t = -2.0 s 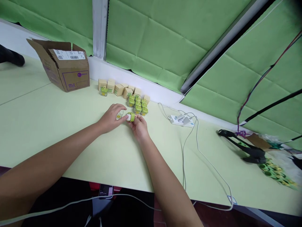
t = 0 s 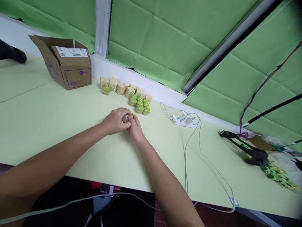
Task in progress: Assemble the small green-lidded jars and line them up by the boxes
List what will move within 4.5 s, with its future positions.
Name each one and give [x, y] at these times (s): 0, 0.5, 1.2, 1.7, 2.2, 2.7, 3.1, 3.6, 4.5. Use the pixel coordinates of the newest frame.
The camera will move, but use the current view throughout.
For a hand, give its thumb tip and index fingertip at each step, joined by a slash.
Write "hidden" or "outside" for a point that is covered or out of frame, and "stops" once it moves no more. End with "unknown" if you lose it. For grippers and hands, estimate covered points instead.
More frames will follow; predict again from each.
green jar lid: [132, 117] [135, 116] [140, 118] [137, 118] [134, 119] [130, 119] hidden hidden [137, 118]
left hand: [128, 121]/[131, 118] [129, 120]/[134, 116] [128, 125]/[128, 122] [127, 120]/[129, 115] [130, 119]/[134, 117] [127, 119]/[127, 122] [127, 120]/[126, 122] [128, 121]/[125, 124] [125, 115]/[124, 115]
right hand: [128, 116]/[127, 114] [131, 114]/[133, 113] [142, 113]/[140, 115] [140, 112]/[136, 114] [135, 112]/[132, 116] [131, 114]/[126, 116] [130, 115]/[126, 117] [130, 114]/[126, 117] [143, 110]/[137, 115]

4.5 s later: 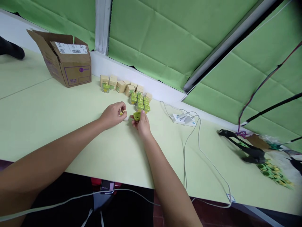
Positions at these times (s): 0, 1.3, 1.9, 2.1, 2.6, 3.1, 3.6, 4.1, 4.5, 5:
green jar lid: [137, 116] [132, 121] stops
small yellow loop: [121, 112] hidden [120, 120] [120, 121] [120, 119] [121, 118] [122, 116] [120, 117] stops
left hand: [125, 113]/[124, 112] [123, 116]/[123, 117] [121, 114]/[120, 117] [121, 117]/[118, 120] [121, 120]/[117, 122] [122, 120]/[116, 122] [119, 119]/[114, 122] [118, 121]/[114, 122] [117, 118]/[113, 121] [117, 118]/[113, 120]
right hand: [143, 108]/[137, 113] [137, 117]/[135, 116] [139, 116]/[137, 114] [138, 116]/[136, 114] [138, 116]/[136, 114] [132, 117]/[129, 114] [129, 119]/[125, 118] stops

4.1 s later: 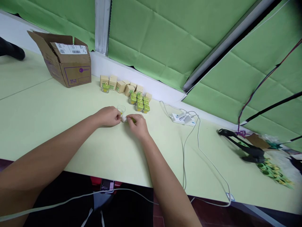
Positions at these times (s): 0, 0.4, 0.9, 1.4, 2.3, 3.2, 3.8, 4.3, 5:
small yellow loop: [120, 117] [119, 117] [119, 118] [120, 118] hidden [119, 119] [119, 119] [120, 118] [129, 115]
left hand: [118, 121]/[113, 122] [117, 118]/[113, 121] [116, 118]/[112, 120] [117, 119]/[112, 120] [118, 122]/[116, 123] [117, 119]/[118, 119] [117, 119]/[116, 120] [116, 122]/[112, 121] [127, 115]/[126, 117]
right hand: [129, 119]/[125, 119] [128, 119]/[124, 120] [129, 119]/[124, 118] [127, 120]/[124, 117] [126, 121]/[125, 117] [127, 121]/[123, 117] [132, 118]/[128, 111] [132, 118]/[129, 114] [130, 115]/[130, 115]

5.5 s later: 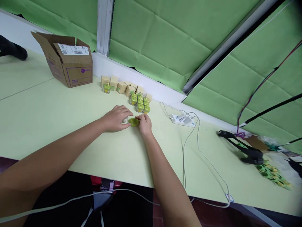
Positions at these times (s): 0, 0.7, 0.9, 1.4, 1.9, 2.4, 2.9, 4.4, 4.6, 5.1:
green jar lid: [134, 122] [132, 125] [131, 121] [127, 117] [127, 118] [126, 119] [128, 119] [131, 118] stops
small yellow loop: [137, 118] [134, 118] [138, 115] [130, 116] hidden hidden hidden hidden hidden hidden
left hand: [130, 123]/[132, 117] [130, 129]/[135, 120] [130, 126]/[134, 118] [127, 121]/[131, 116] [126, 122]/[130, 118] [125, 124]/[129, 121] [126, 124]/[126, 122] [128, 123]/[131, 120] [128, 123]/[130, 120] [129, 122]/[134, 118]
right hand: [140, 116]/[139, 117] [136, 118]/[136, 120] [138, 115]/[141, 117] [131, 117]/[129, 117] [130, 119]/[127, 120] [131, 121]/[126, 123] [131, 120]/[128, 121] [129, 117]/[129, 116] stops

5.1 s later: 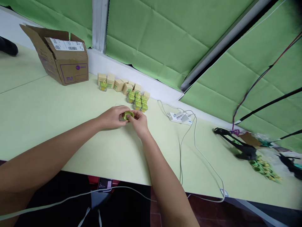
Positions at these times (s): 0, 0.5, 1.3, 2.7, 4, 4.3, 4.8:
green jar lid: [128, 115] [135, 114] [137, 117] [132, 112] [133, 111] [132, 111] [136, 109]
white jar insert: hidden [122, 116] [128, 112] [128, 110] [128, 110] [127, 111] [131, 109]
left hand: [126, 121]/[131, 116] [118, 117]/[126, 112] [131, 115]/[129, 110] [131, 113]/[129, 107] [131, 113]/[130, 107] [130, 114]/[129, 111] [129, 110]/[125, 102]
right hand: [127, 115]/[129, 113] [135, 113]/[135, 114] [134, 115]/[138, 112] [130, 116]/[132, 106] [130, 113]/[132, 106] [130, 114]/[131, 106] [133, 112]/[135, 104]

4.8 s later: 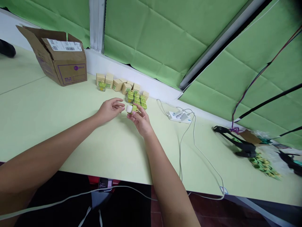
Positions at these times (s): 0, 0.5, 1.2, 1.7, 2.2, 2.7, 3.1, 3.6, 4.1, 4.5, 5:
green jar lid: [134, 108] [137, 108] [132, 111] [129, 113] [127, 115] [124, 118] [124, 116] [128, 102] stops
clear jar base: hidden [118, 110] [125, 117] [125, 117] [126, 119] [123, 121] [123, 120] [127, 105] [127, 105] [128, 104] hidden
white jar insert: [129, 108] [131, 108] [128, 114] [127, 117] hidden hidden hidden hidden hidden hidden hidden
small yellow loop: hidden hidden [136, 110] [134, 111] [130, 114] [127, 116] [126, 114] hidden hidden hidden hidden
small green-lidded jar: [101, 86] [101, 86] [101, 86] [101, 86] [101, 86] [101, 86] [101, 86] [101, 86] [101, 86] [101, 86] [124, 109]
left hand: [128, 110]/[124, 102] [119, 103]/[118, 100] [125, 122]/[126, 116] [126, 123]/[126, 117] [125, 124]/[127, 117] [125, 125]/[126, 117] [124, 117]/[124, 111] [116, 108]/[117, 108] [117, 111]/[118, 111] [117, 115]/[117, 115] [124, 117]/[123, 104]
right hand: [132, 111]/[133, 104] [135, 110]/[134, 104] [130, 112]/[133, 107] [128, 116]/[130, 109] [127, 120]/[125, 113] [126, 117]/[126, 117] [126, 115]/[125, 115] [132, 101]/[130, 102] [118, 89]/[115, 87] [103, 83]/[103, 85] [127, 106]/[128, 108]

